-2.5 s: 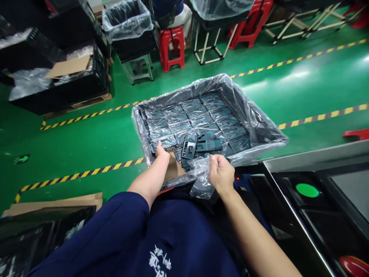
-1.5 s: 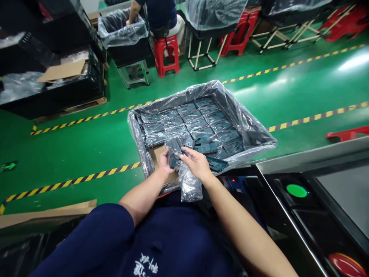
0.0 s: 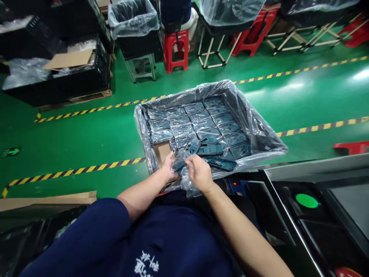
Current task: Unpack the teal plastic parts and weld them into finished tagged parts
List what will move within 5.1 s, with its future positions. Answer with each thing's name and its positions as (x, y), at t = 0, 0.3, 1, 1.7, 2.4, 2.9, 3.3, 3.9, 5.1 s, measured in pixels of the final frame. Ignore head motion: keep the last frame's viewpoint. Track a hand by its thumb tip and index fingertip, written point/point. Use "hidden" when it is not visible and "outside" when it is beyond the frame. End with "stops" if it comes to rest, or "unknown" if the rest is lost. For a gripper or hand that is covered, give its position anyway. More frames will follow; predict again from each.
crumpled wad of clear plastic bags: (190, 182) (194, 185) (201, 183) (199, 183) (210, 144) (206, 153) (212, 158) (210, 158) (203, 175)
clear plastic bag of teal parts: (181, 160) (182, 165) (190, 161) (203, 152) (202, 147) hidden hidden hidden hidden
clear plastic bag of teal parts: hidden hidden hidden hidden hidden hidden (187, 173) (185, 172) (179, 155)
right hand: (187, 161)/(184, 163) (192, 157)/(189, 159) (197, 147)/(194, 148) (187, 158)/(188, 153) unknown

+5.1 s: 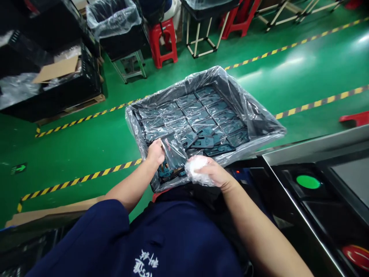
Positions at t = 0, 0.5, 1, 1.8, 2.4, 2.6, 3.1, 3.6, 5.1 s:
crumpled wad of clear plastic bags: (198, 169) (190, 178) (191, 181) (198, 161) (216, 149) (217, 149) (216, 148) (216, 148) (222, 148)
clear plastic bag of teal parts: (174, 152) (175, 155) (180, 164) (188, 159) hidden hidden hidden hidden hidden
teal plastic part with white label: (190, 139) (190, 139) (190, 139) (190, 139) (185, 134) (180, 132) stops
left hand: (165, 137)/(164, 140) (169, 144)/(167, 145) (176, 150)/(181, 160) (188, 157)/(188, 156) (185, 146)/(180, 132) (192, 150)/(191, 145) (206, 162)/(203, 156) (195, 147)/(195, 149) (192, 158)/(189, 158)
right hand: (195, 173)/(189, 161) (187, 180)/(183, 179) (185, 182)/(179, 179) (195, 166)/(193, 157) (215, 151)/(217, 148) (215, 150)/(216, 148) (215, 151)/(216, 147) (215, 151)/(216, 148) (217, 151)/(222, 145)

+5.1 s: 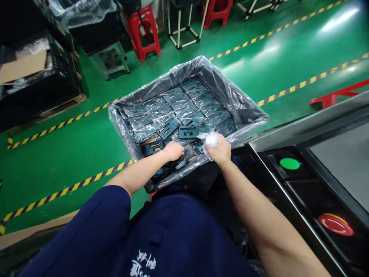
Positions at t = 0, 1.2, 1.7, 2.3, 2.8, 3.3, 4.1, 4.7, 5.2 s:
clear plastic bag of teal parts: (187, 152) (187, 152) (185, 147) (185, 147) (185, 149) (183, 151) (180, 149) (167, 131) (167, 133)
left hand: (183, 153)/(181, 153) (182, 153)/(179, 138) (190, 153)/(179, 142) (192, 153)/(178, 139) (186, 152)/(181, 143) (188, 153)/(186, 153) (182, 150)/(182, 152) (163, 140)/(166, 132) (171, 131)/(169, 121)

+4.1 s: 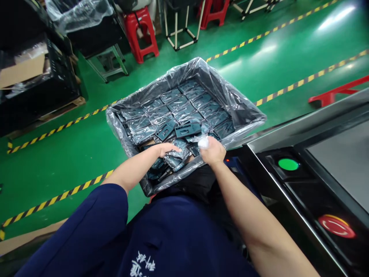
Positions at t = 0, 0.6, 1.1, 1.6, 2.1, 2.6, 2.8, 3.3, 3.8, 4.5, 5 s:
clear plastic bag of teal parts: (178, 152) (163, 134) (164, 136) (163, 141) (167, 145) (165, 146) (165, 147) (168, 140) stops
left hand: (181, 152)/(180, 154) (161, 143)/(164, 134) (169, 133)/(167, 123) (169, 137)/(165, 133) (173, 151)/(172, 144) (176, 146)/(174, 148) (174, 145)/(174, 145) (171, 143)/(172, 144) (170, 133)/(172, 134) (166, 133)/(167, 134) (162, 128)/(159, 126)

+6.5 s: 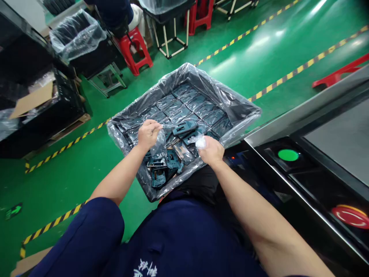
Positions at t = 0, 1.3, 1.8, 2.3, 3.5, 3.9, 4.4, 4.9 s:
clear plastic bag of teal parts: (159, 144) (169, 152) (169, 151) hidden hidden hidden hidden hidden
clear plastic bag of teal parts: hidden (185, 153) (183, 149) (166, 162) (165, 146) (165, 146) (166, 141) (176, 162)
left hand: (160, 126)/(161, 127) (184, 160)/(186, 160) (191, 161)/(191, 162) (180, 153)/(184, 149) (165, 132)/(160, 131) (163, 133)/(161, 134) (166, 135)/(166, 137) (180, 145)/(177, 150)
right hand: (201, 146)/(202, 142) (203, 147)/(203, 142) (204, 146)/(203, 143) (203, 146)/(203, 142) (201, 144)/(202, 143) (201, 145)/(202, 143) (200, 144)/(201, 143) (190, 147)/(192, 139)

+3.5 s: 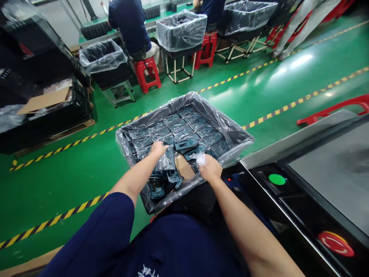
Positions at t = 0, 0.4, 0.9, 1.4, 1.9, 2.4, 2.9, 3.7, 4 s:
crumpled wad of clear plastic bags: (201, 160) (200, 160) (201, 158) (199, 159) (192, 168) (196, 161) stops
clear plastic bag of teal parts: (166, 159) (166, 159) (170, 153) (177, 175) (186, 183) hidden hidden hidden hidden
left hand: (168, 146)/(163, 144) (165, 146)/(164, 147) (170, 148)/(170, 150) (184, 158)/(180, 163) (182, 152)/(186, 161) (168, 150)/(160, 142) (172, 158)/(163, 150) (182, 180)/(182, 172) (182, 153)/(177, 152)
right hand: (201, 161)/(201, 160) (201, 162)/(201, 160) (200, 161)/(201, 160) (191, 162)/(193, 155) (183, 181)/(181, 162) (198, 166)/(198, 159) stops

